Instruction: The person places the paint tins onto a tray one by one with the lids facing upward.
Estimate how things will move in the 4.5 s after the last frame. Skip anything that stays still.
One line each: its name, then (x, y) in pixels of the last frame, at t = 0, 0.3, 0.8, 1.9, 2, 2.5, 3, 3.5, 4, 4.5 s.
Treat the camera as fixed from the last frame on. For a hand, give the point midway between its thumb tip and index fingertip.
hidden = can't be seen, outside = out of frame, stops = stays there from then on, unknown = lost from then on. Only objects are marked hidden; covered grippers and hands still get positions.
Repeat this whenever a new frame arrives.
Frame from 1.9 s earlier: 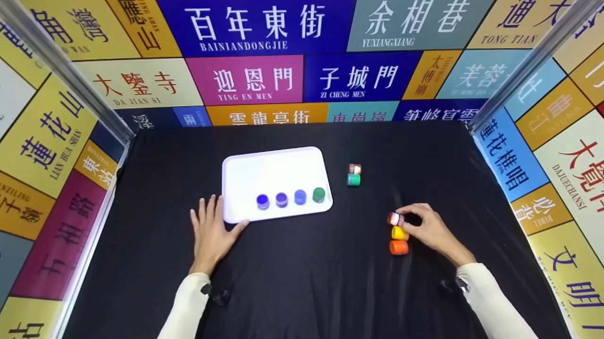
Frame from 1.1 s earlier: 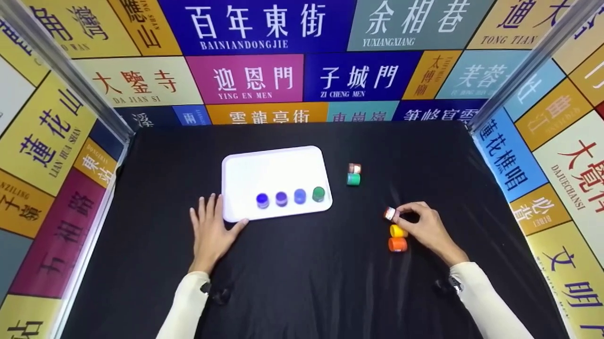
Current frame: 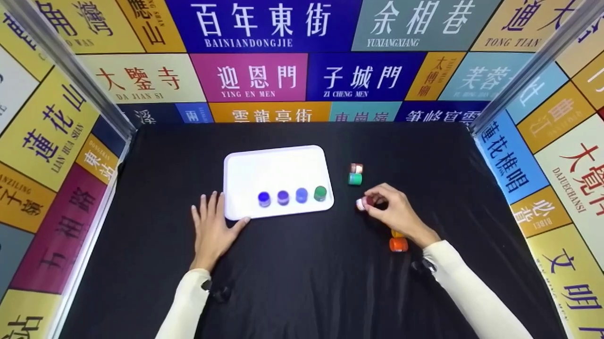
red paint tin: (363, 203) (350, 196) (323, 188) (273, 183) stops
right hand: (371, 198) (357, 190) (327, 181) (274, 178) (272, 178) (273, 181) (299, 177) (332, 176) (356, 175) (361, 177)

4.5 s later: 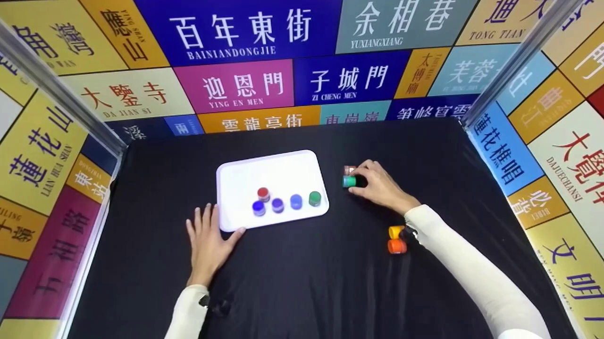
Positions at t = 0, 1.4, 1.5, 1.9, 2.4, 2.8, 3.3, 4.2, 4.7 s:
light green paint tin: (349, 181) (349, 187) (348, 188) (341, 186) (323, 182) (308, 183) (293, 184) (282, 191) (282, 191)
right hand: (355, 179) (353, 186) (352, 187) (346, 185) (328, 183) (313, 181) (298, 181) (287, 189) (302, 181)

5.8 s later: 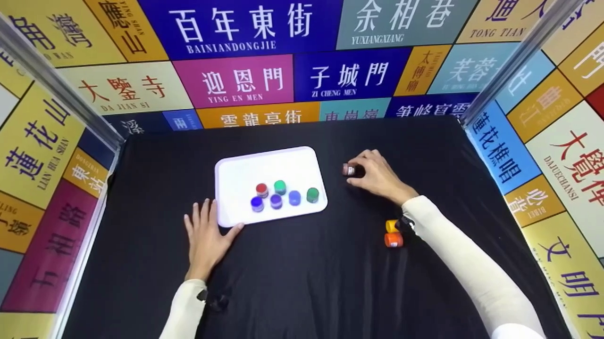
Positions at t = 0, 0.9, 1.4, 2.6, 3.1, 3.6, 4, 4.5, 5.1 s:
brown paint tin: (349, 169) (349, 169) (349, 169) (341, 170) (326, 171) (308, 175) (300, 179) stops
right hand: (354, 169) (352, 168) (354, 167) (347, 169) (330, 171) (312, 173) (304, 178) (304, 181) (326, 175)

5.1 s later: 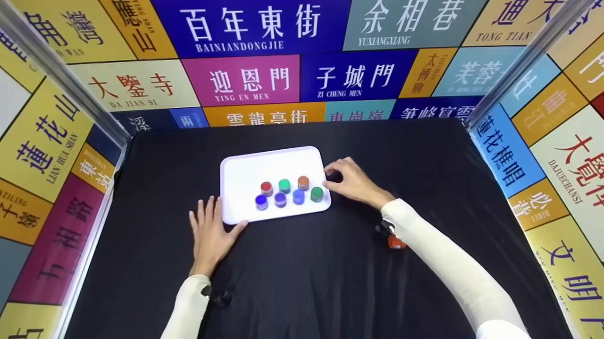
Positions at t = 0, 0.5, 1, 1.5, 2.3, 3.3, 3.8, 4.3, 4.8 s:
yellow paint tin: (396, 229) (396, 229) (396, 229) (396, 229) (398, 228) (388, 209) (359, 193) (336, 181) (321, 173)
right hand: (330, 175) (353, 182) (372, 202) (388, 217) (407, 222) (394, 206) (364, 189) (340, 178) (324, 170)

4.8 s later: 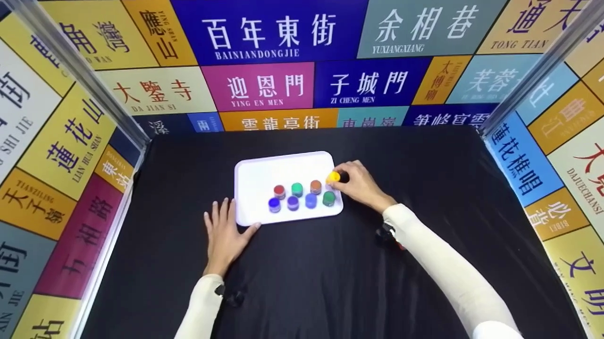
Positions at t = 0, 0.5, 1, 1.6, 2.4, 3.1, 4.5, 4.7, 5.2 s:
yellow paint tin: (333, 178) (318, 172) (303, 170) (290, 176) stops
right hand: (337, 175) (322, 169) (307, 167) (293, 173) (316, 174) (360, 191) (407, 239) (409, 240) (410, 235)

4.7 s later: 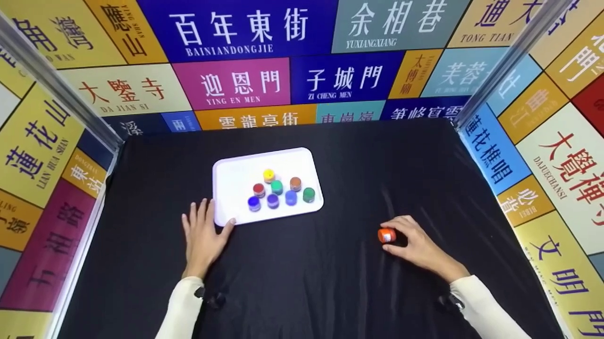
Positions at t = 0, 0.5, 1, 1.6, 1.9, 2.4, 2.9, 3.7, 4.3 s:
orange paint tin: (387, 235) (386, 229) (370, 217) (350, 203) (341, 196) (322, 185) (303, 171) (287, 171) (284, 173)
right hand: (388, 232) (389, 227) (378, 214) (354, 200) (344, 194) (325, 181) (308, 167) (290, 168) (289, 168)

